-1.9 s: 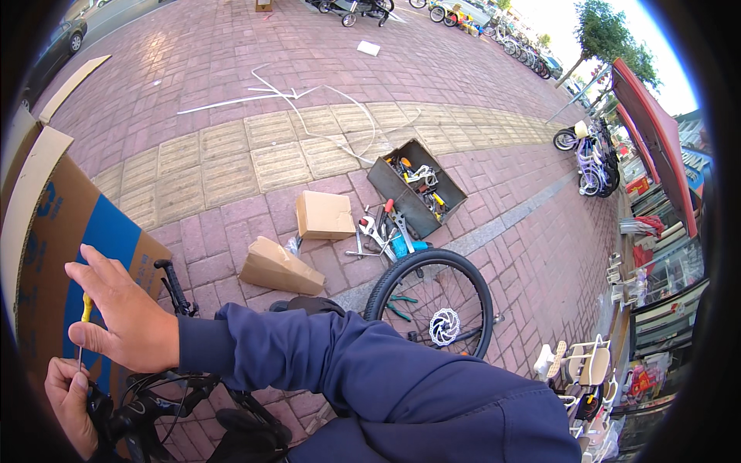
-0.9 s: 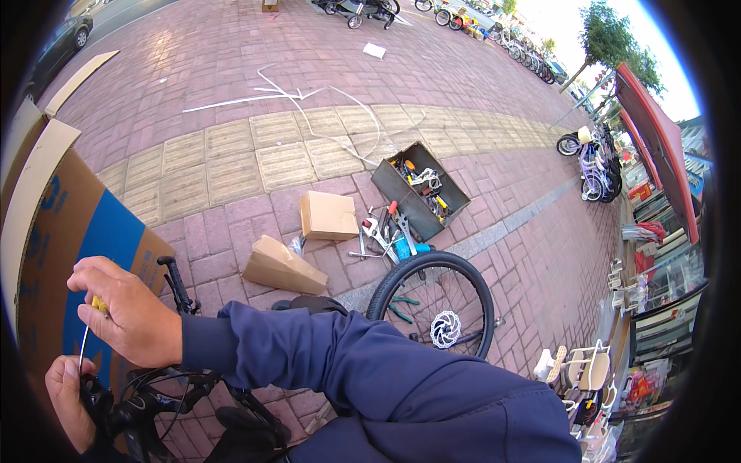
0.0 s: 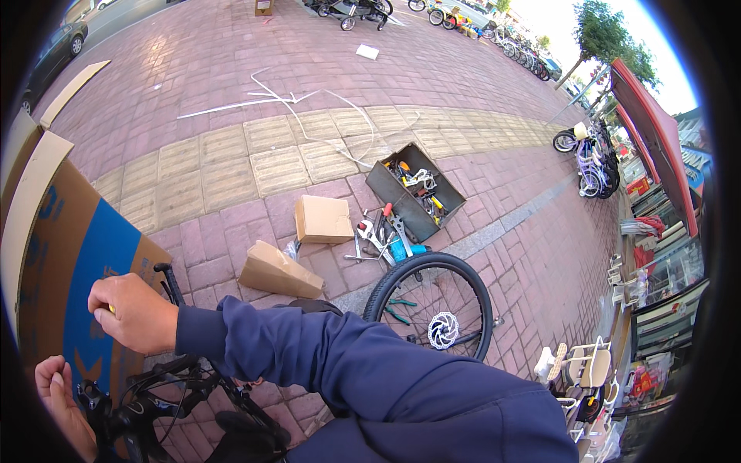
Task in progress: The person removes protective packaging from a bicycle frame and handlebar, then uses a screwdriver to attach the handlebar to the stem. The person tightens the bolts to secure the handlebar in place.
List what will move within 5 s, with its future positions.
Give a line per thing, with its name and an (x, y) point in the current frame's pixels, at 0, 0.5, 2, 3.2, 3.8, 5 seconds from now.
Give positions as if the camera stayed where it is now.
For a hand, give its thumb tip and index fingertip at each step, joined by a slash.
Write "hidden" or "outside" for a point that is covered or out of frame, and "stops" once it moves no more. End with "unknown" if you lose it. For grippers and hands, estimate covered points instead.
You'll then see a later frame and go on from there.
yellow-handled screwdriver: (111, 309) hidden (150, 370) hidden hidden hidden
black bicycle frame with fork and handlebar: (134, 426) (134, 433) outside hidden (318, 392) (219, 234)
right hand: (100, 314)/(101, 313) (139, 413)/(113, 379) (158, 392)/(137, 374) (358, 333)/(315, 292) (440, 354)/(411, 311) (311, 392)/(322, 362)

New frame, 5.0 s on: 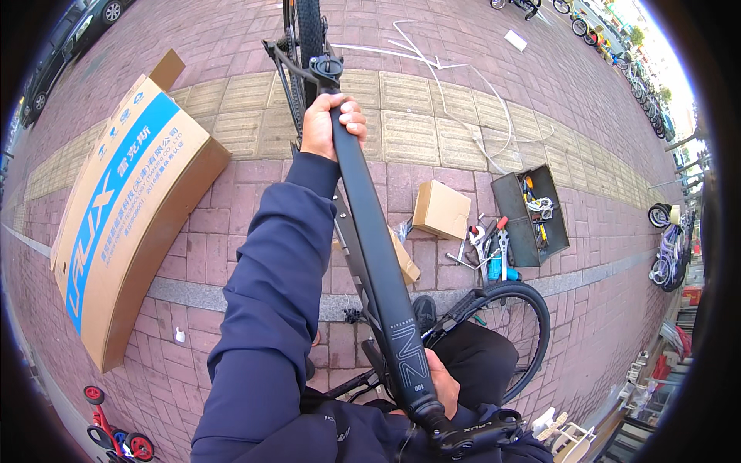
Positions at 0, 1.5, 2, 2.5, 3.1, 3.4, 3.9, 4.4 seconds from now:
black bicycle frame with fork and handlebar: (368, 231) (354, 252) (345, 252) (336, 254) (360, 251) (358, 245) (358, 245) (375, 257)
left hand: (341, 92)/(348, 98) (349, 340)/(358, 312) (339, 344)/(353, 314) (339, 354)/(343, 326) (352, 353)/(357, 327) (360, 349)/(357, 330) (365, 358)/(367, 333) (376, 370)/(372, 351)
right hand: (390, 403)/(406, 373) (367, 352)/(368, 327) (374, 342)/(380, 314) (366, 337)/(366, 305) (389, 337)/(382, 310) (388, 345)/(373, 319) (394, 350)/(393, 308) (404, 355)/(394, 333)

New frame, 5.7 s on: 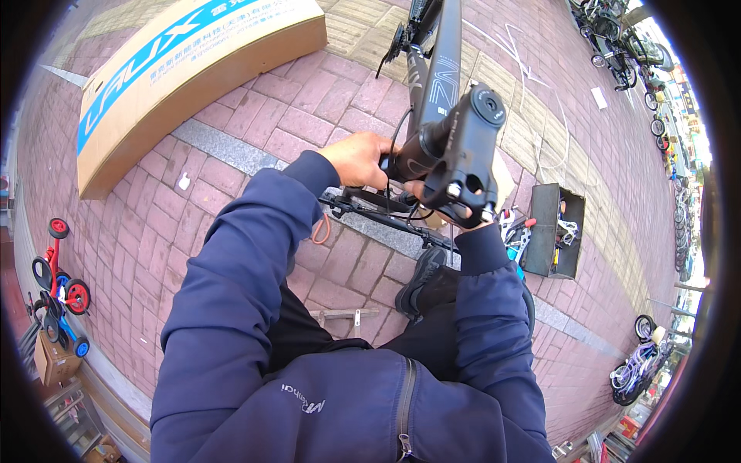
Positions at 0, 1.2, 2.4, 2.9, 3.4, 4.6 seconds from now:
yellow-handled screwdriver: hidden (421, 248) (424, 235) (455, 228) (452, 284) (496, 312)
black bicycle frame with fork and handlebar: (440, 75) (435, 40) (433, 39) (430, 75) stops
left hand: (382, 182)/(402, 165) (367, 165)/(369, 145) (366, 175)/(372, 155) (358, 169)/(354, 155) (427, 279)/(449, 266) (221, 173)/(216, 179)
right hand: (415, 179)/(430, 153) (393, 192)/(428, 166) (410, 191)/(425, 171) (451, 190)/(456, 193) (509, 255)/(474, 258) (531, 285)/(513, 282)

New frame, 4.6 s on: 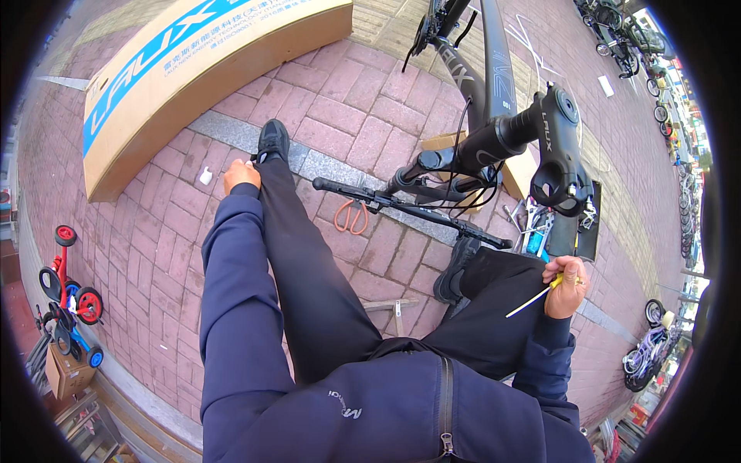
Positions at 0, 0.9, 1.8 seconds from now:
yellow-handled screwdriver: (545, 291) hidden (506, 307)
left hand: (248, 165)/(242, 172) (288, 196)/(287, 185) (271, 264)/(270, 264)
right hand: (575, 263)/(557, 262) (513, 286)/(515, 276) (504, 241)/(504, 238)

